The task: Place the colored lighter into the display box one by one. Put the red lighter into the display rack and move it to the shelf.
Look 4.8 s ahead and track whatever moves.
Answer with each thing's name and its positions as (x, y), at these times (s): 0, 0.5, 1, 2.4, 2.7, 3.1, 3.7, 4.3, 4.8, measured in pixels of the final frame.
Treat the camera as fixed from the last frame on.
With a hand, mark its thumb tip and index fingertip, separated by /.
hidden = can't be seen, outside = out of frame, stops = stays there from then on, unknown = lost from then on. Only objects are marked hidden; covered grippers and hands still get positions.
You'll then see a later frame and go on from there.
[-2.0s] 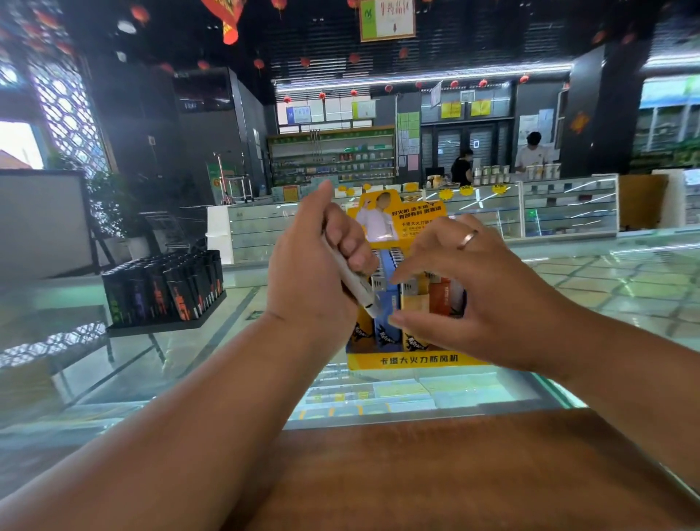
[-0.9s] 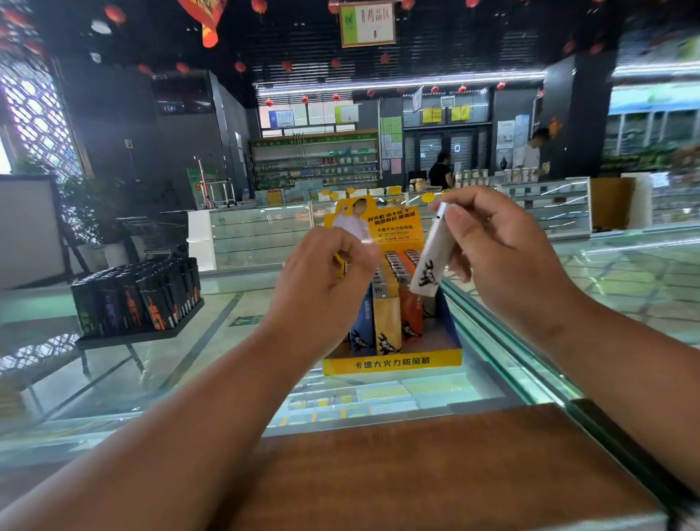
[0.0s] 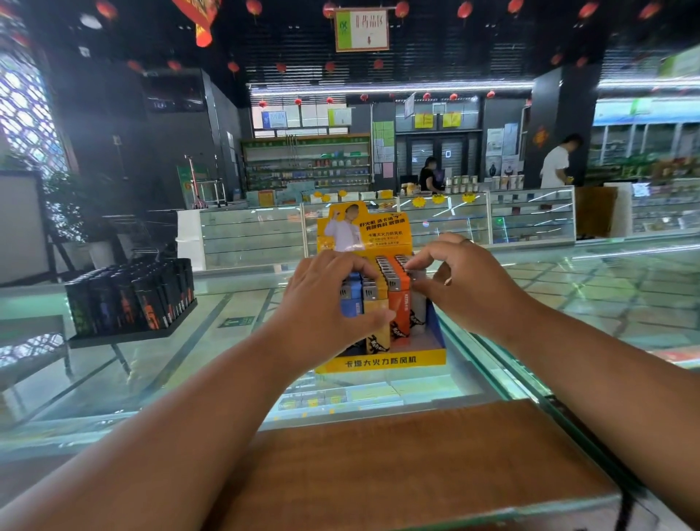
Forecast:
white lighter: (418, 301) (417, 295) (373, 310) (270, 281) (270, 281) (270, 281) hidden hidden hidden
yellow lighter display box: (380, 298) (372, 290) (318, 298) (236, 283) (236, 283) (236, 283) (236, 283) hidden hidden
left hand: (395, 313)/(380, 280) (373, 347)/(334, 246) (307, 365)/(288, 265) (200, 329)/(189, 271) (350, 331)/(346, 272) (454, 304)/(441, 271) (448, 304)/(429, 308) (620, 281)/(599, 276) outside
right hand: (406, 278)/(404, 271) (372, 318)/(395, 240) (322, 357)/(337, 262) (270, 327)/(308, 261) (418, 329)/(425, 264) (493, 303)/(495, 278) (498, 310)/(510, 316) outside outside

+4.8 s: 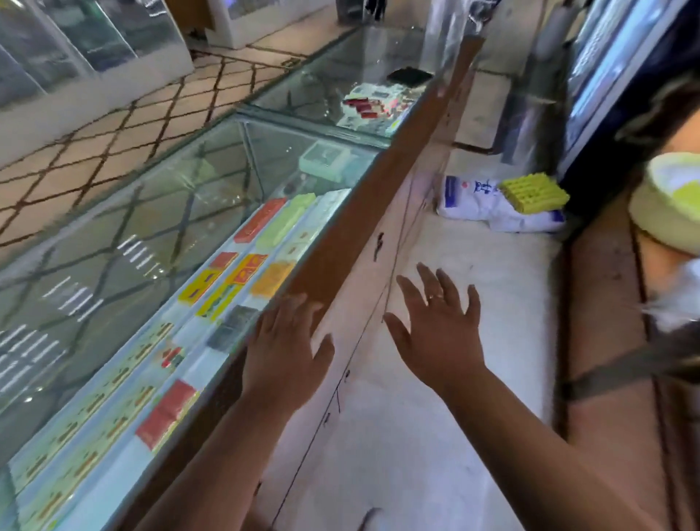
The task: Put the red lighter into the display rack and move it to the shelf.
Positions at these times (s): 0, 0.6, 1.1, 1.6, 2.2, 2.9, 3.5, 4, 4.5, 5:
black grid lighter rack: (409, 77) (409, 77) (409, 77) (409, 77) (409, 77) (407, 64) (402, 63) (406, 55) (416, 53) (412, 49)
red and clear lighter: hidden hidden hidden hidden hidden (353, 84) (369, 80) (378, 76) stops
left hand: (324, 336)/(314, 311) (457, 214)/(445, 197) (415, 137)/(409, 125) (398, 111)/(383, 101) (368, 95)/(346, 94) (359, 90)/(345, 84) (375, 82)/(362, 77) (383, 80)/(375, 70) stops
right hand: (391, 310)/(404, 286) (501, 221)/(520, 195) (448, 138)/(459, 122) (432, 102)/(433, 100) (409, 87)/(405, 89) (395, 77)/(389, 81) (398, 80)/(388, 82) (396, 77)/(383, 80) (399, 78)/(388, 70) (393, 71)/(395, 72)

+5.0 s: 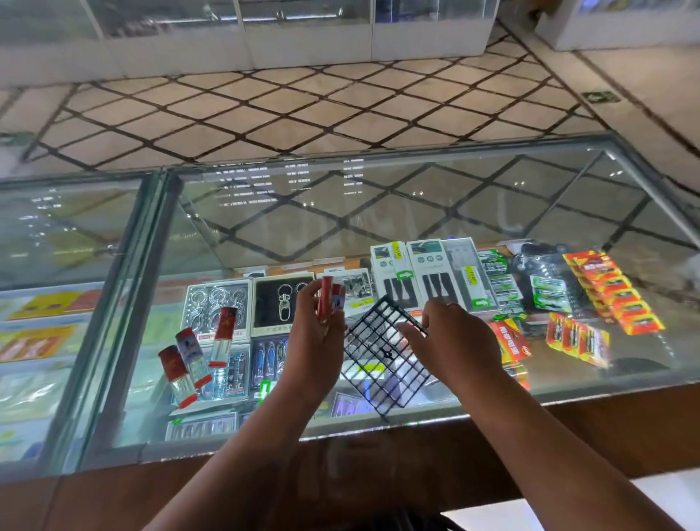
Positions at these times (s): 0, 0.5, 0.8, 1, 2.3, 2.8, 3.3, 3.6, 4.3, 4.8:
black grid lighter rack: (387, 357) (385, 369) (358, 356) stops
red lighter with blue picture: (338, 299) (355, 304) (349, 315) (347, 312) (330, 299) stops
red and clear lighter: hidden hidden hidden hidden (292, 324) (331, 326) (359, 316) (361, 295) (350, 296) (350, 296)
red and clear lighter: (325, 300) (334, 304) (331, 314) (293, 319) (277, 327) (312, 324) (296, 331) (304, 331) (313, 332) (331, 351)
left hand: (336, 314)/(329, 285) (355, 315)/(348, 291) (351, 328)/(346, 301) (318, 326)/(311, 309) (300, 334)/(302, 326) (335, 336)/(340, 327) (318, 330)/(319, 332) (323, 334)/(325, 339) (328, 334)/(336, 336) (348, 349)/(344, 362)
right hand: (399, 319)/(426, 317) (383, 311)/(390, 309) (352, 299)/(354, 303) (358, 286)/(356, 291) (337, 315)/(335, 285) (341, 326)/(340, 322) (375, 299)/(374, 295) (378, 280)/(376, 277) (367, 294)/(370, 281) (339, 336)/(336, 326)

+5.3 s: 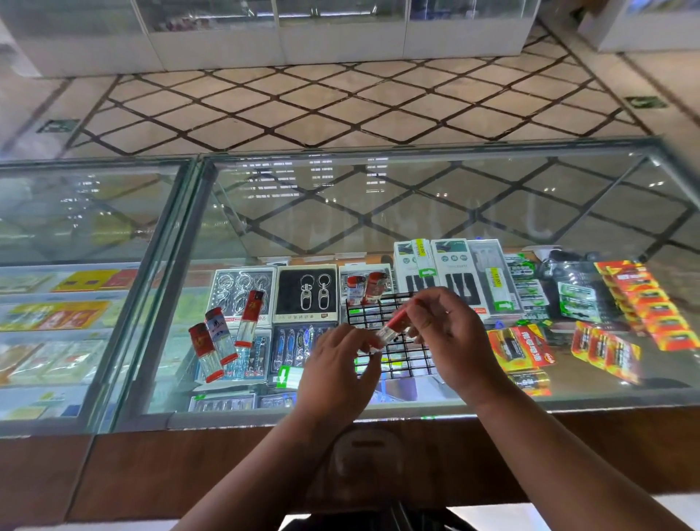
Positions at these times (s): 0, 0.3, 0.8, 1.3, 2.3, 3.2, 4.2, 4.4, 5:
red and clear lighter: (394, 325) (415, 290) (393, 285) (389, 285) (392, 280) stops
red and clear lighter: (249, 317) (249, 317) (249, 317) (249, 317) (247, 309) (313, 319) (406, 306) (406, 295) (392, 293)
red lighter with blue picture: (221, 335) (221, 335) (221, 335) (221, 335) (227, 314) hidden (360, 340) stops
left hand: (376, 355)/(377, 343) (375, 358)/(378, 351) (377, 357)/(378, 349) (375, 358)/(378, 349) (257, 320)/(214, 307) (305, 340)/(303, 310) (380, 337)/(363, 329) (379, 339)/(358, 341) (373, 341)/(356, 346)
right hand: (403, 307)/(407, 308) (425, 278)/(426, 275) (388, 288)/(390, 277) (382, 305)/(393, 278) (301, 360)/(299, 339) (333, 347)/(330, 324) (421, 294)/(423, 287) (405, 296)/(410, 284) (392, 296)/(396, 284)

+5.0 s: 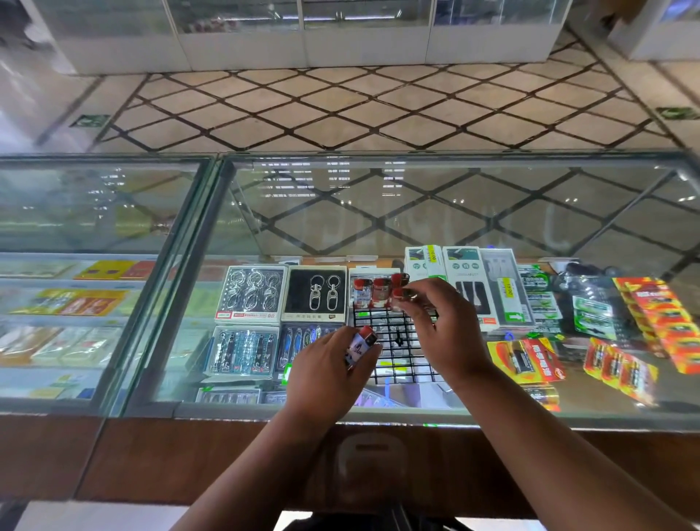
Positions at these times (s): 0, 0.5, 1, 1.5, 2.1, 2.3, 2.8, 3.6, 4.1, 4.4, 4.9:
red and clear lighter: hidden hidden (365, 343) (369, 320) (367, 298) (371, 298) (377, 300) stops
red lighter with blue picture: (360, 345) (342, 328) (338, 320) (343, 319) (347, 307) (351, 306) (355, 308) (354, 325) (358, 340) (366, 304) (362, 301)
left hand: (378, 344)/(361, 349) (361, 329)/(357, 338) (359, 313)/(366, 325) (367, 324)/(372, 324) (375, 304)/(375, 298) (377, 305)/(375, 298) (380, 304)/(384, 299) (362, 319)/(361, 326) (370, 343)/(357, 329) (356, 353)/(342, 335) (356, 355)/(355, 348)
right hand: (399, 301)/(405, 289) (406, 324)/(411, 320) (363, 369)/(364, 358) (378, 335)/(375, 326) (399, 343)/(399, 342) (399, 343)/(398, 342) (399, 342)/(398, 341) (393, 340)/(392, 336) (379, 324)/(375, 320) (381, 294)/(383, 289) (366, 294)/(367, 287)

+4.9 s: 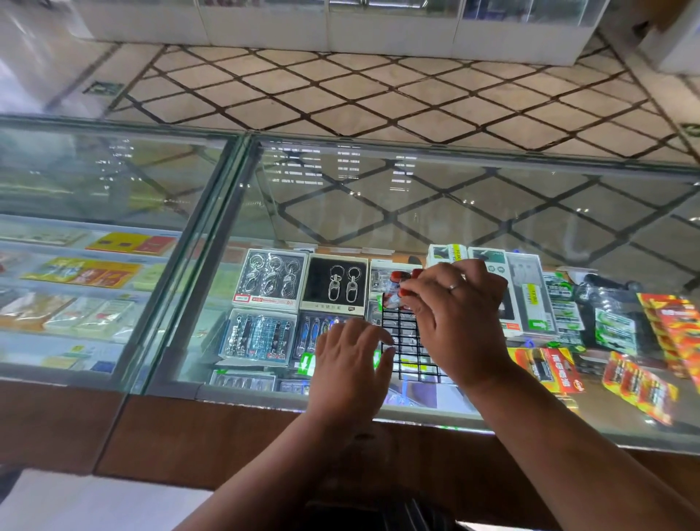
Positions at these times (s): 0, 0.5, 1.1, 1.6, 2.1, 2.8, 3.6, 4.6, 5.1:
black grid lighter rack: (421, 343) (421, 343) (421, 343) (425, 335) (464, 349) outside hidden hidden hidden
red lighter with blue picture: (397, 279) (397, 279) (397, 279) (403, 275) (455, 278) outside hidden hidden hidden
red and clear lighter: (423, 282) (423, 282) (423, 282) (427, 275) (484, 281) outside hidden hidden hidden
red and clear lighter: (440, 281) (440, 281) (440, 281) (445, 280) (499, 293) outside hidden hidden hidden
red and clear lighter: (435, 295) (435, 295) (435, 295) (438, 294) (489, 306) outside hidden hidden hidden
red and clear lighter: (416, 295) (416, 295) (416, 295) (419, 290) (472, 297) outside hidden hidden hidden
red lighter with blue picture: (397, 297) (395, 293) (395, 293) (398, 289) (446, 292) outside hidden hidden hidden
left hand: (386, 350)/(384, 344) (387, 350)/(386, 346) (405, 349)/(379, 304) (412, 342)/(385, 302) (443, 347)/(441, 302) outside unknown
right hand: (405, 289)/(406, 282) (408, 288)/(402, 276) (449, 341)/(479, 305) (437, 342)/(462, 307) (487, 361)/(514, 332) outside unknown

